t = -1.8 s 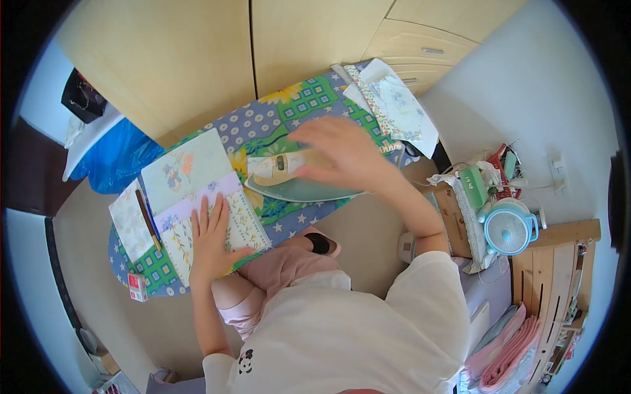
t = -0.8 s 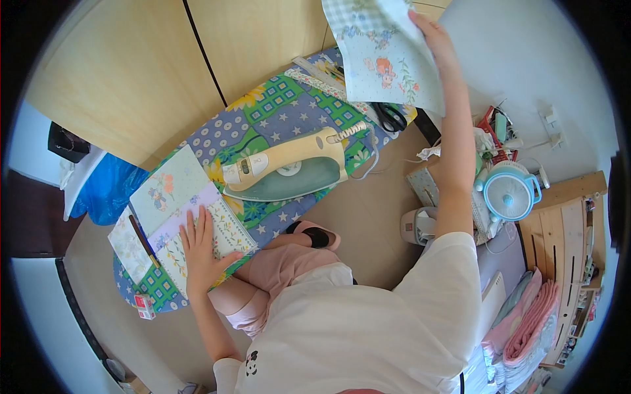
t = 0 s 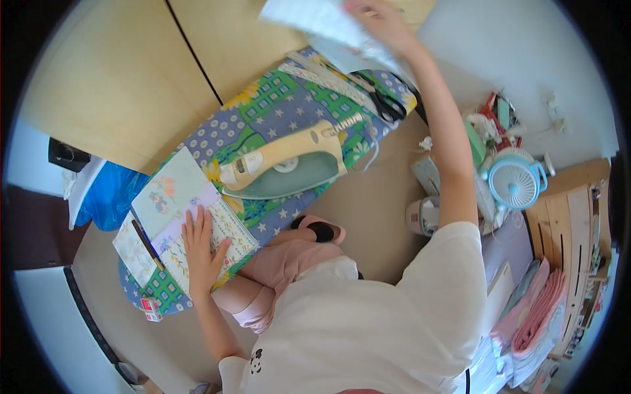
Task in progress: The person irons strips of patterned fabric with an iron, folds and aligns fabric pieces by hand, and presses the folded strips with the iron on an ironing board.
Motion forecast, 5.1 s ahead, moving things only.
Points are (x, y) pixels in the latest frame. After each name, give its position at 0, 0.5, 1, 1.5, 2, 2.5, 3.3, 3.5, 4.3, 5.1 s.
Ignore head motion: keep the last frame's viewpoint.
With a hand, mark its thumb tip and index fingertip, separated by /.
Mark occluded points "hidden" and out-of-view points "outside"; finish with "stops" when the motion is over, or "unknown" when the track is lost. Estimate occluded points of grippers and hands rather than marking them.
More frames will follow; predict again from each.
large gingham floral fabric piece with white backing: (330, 28) (306, 85) (298, 90) stops
bunch of small pale blue fabric pieces: hidden (302, 84) (323, 63) (316, 87) (307, 70) (315, 58) (178, 393) outside outside (170, 330)
small white fabric piece with pink flowers: (135, 249) (135, 249) (135, 249) (135, 249) (135, 245) (95, 253) (132, 279) (150, 325) (166, 319) (130, 234)
left hand: (227, 243)/(208, 214) (234, 249)/(208, 214) (221, 256)/(198, 230) (204, 262)/(191, 242) (148, 274)/(140, 268) (82, 298)/(78, 296) (183, 350)/(151, 358) (201, 378)/(175, 388) (187, 384)/(162, 385) (167, 361)/(155, 346)
right hand: (350, 13)/(346, 15) (330, 117)/(317, 100) (350, 39)/(346, 43) (317, 81)/(318, 65) (324, 59)/(322, 56) (331, 35)/(328, 31) (173, 345)/(171, 340) (182, 377)/(187, 368) (176, 387)/(184, 383) (105, 282)/(119, 281)

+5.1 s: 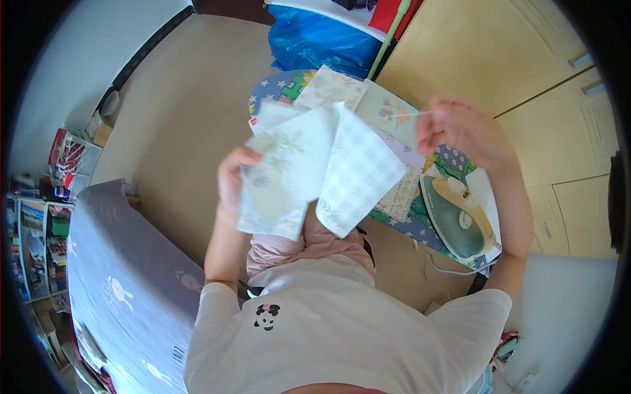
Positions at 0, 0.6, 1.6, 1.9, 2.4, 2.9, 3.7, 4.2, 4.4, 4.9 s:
large gingham floral fabric piece with white backing: (483, 197) (483, 197) (487, 203) (481, 203) (542, 205) (486, 166) (519, 160) (469, 191) (480, 197) (476, 198)
bunch of small pale blue fabric pieces: (311, 169) (308, 108) (348, 120) (339, 106) (354, 97) stops
narrow floral fabric strip: hidden hidden hidden hidden (516, 222) (516, 222) (516, 222) (516, 222) (516, 222) (525, 234)
left hand: (235, 166)/(260, 147) (299, 64)/(311, 72) (332, 110)/(339, 104) (316, 90)/(322, 84) (446, 127)/(461, 102) (482, 108)/(506, 128) (504, 115)/(506, 110) (505, 141)/(498, 132) (465, 174)/(476, 170) (450, 174)/(472, 159)
right hand: (438, 112)/(433, 126) (452, 132)/(440, 122) (510, 218)/(519, 212) (506, 226)/(517, 223) (569, 196)/(569, 189) (485, 233)/(489, 234) (540, 206)/(557, 189) (507, 213)/(512, 212) (519, 216)/(521, 214) (498, 228)/(505, 222)

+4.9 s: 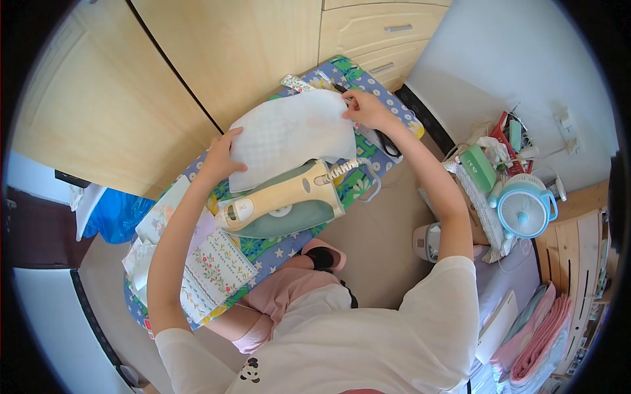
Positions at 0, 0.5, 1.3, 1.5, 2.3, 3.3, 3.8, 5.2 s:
large gingham floral fabric piece with white backing: (293, 135) (302, 124) (292, 129) stops
narrow floral fabric strip: (347, 103) (408, 80) (78, 282) (89, 300) (177, 332) (193, 324) (196, 329) (197, 329)
left hand: (243, 171)/(239, 130) (249, 128)/(248, 93) (204, 166)/(224, 195) (183, 184)/(208, 210) (188, 289)/(182, 262) (205, 295)/(202, 276) (216, 299)/(210, 288) (225, 308)/(214, 298)
right hand: (343, 118)/(343, 100) (407, 66)/(400, 67) (247, 112)/(241, 116) (223, 154)/(210, 133) (242, 289)/(242, 274) (236, 304)/(235, 303) (240, 316)/(237, 310) (234, 308)/(233, 299)

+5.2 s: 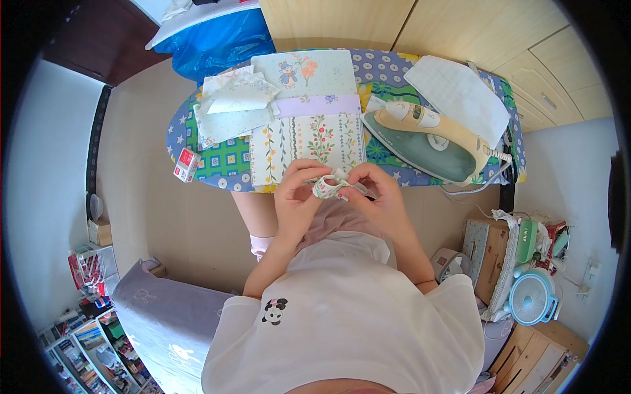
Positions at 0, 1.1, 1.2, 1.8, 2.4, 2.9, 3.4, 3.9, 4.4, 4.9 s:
left hand: (329, 188)/(329, 170) (317, 183)/(321, 179) (318, 184)/(322, 179) (318, 181)/(322, 168) (322, 185)/(322, 173) (319, 185)/(320, 176) (318, 187)/(319, 178) (323, 193)/(322, 174) (315, 187)/(317, 176) (332, 208)/(331, 179)
right hand: (342, 194)/(349, 184) (350, 192)/(353, 178) (350, 191)/(353, 177) (350, 191)/(352, 177) (352, 192)/(350, 170) (353, 191)/(349, 173) (351, 192)/(348, 174) (355, 189)/(351, 171) stops

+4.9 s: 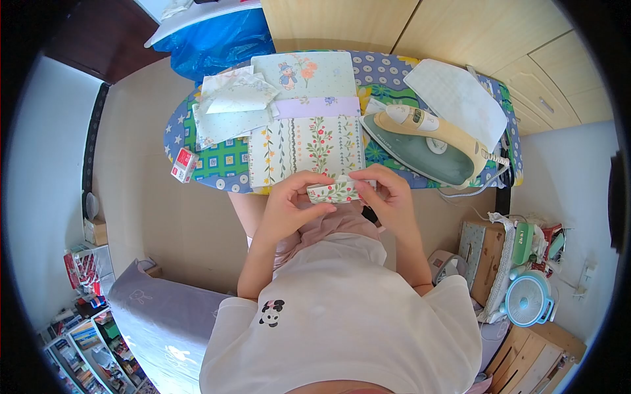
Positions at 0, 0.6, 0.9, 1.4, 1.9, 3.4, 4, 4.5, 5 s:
narrow floral fabric strip: (335, 191) (336, 210) (333, 217) (330, 212) (333, 209) (334, 194) (333, 194) (336, 192) (333, 198)
left hand: (331, 209)/(330, 181) (318, 215)/(326, 200) (330, 216)/(339, 194) (324, 207)/(331, 194) (327, 208)/(332, 197) (331, 199)/(339, 202) (326, 193)/(339, 200) (332, 193)/(344, 195) (337, 197)/(346, 198)
right hand: (357, 188)/(351, 177) (351, 220)/(352, 197) (343, 209)/(342, 201) (343, 206)/(343, 199) (342, 208)/(342, 200) (348, 190)/(344, 170) (350, 191)/(347, 187) (345, 191)/(349, 190) (344, 193)/(353, 195)

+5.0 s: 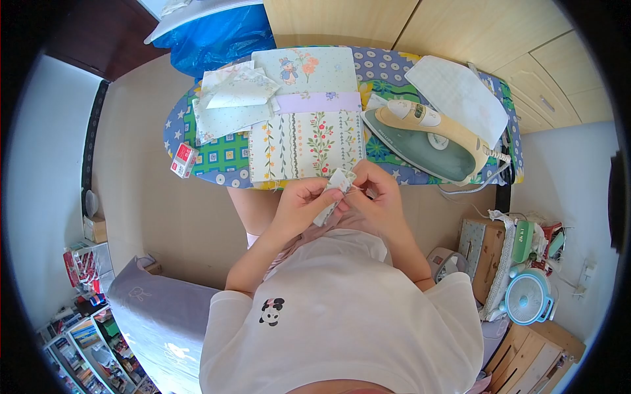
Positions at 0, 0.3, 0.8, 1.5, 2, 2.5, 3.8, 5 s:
narrow floral fabric strip: (334, 193) (333, 190) (334, 189) (316, 71) (298, 81) (301, 78) (289, 80) (328, 90)
left hand: (337, 192)/(347, 193) (340, 194)/(345, 194) (335, 200)/(337, 200) (326, 73)/(317, 81) (308, 79)/(301, 77) (309, 78)/(300, 71) (297, 74)/(311, 75) (321, 75)/(314, 78)
right hand: (345, 188)/(354, 190) (348, 185)/(351, 189) (348, 187)/(350, 186) (333, 70)/(344, 74) (327, 81)/(344, 83) (329, 84)/(343, 84) (329, 87)/(343, 81) (321, 72)/(340, 79)

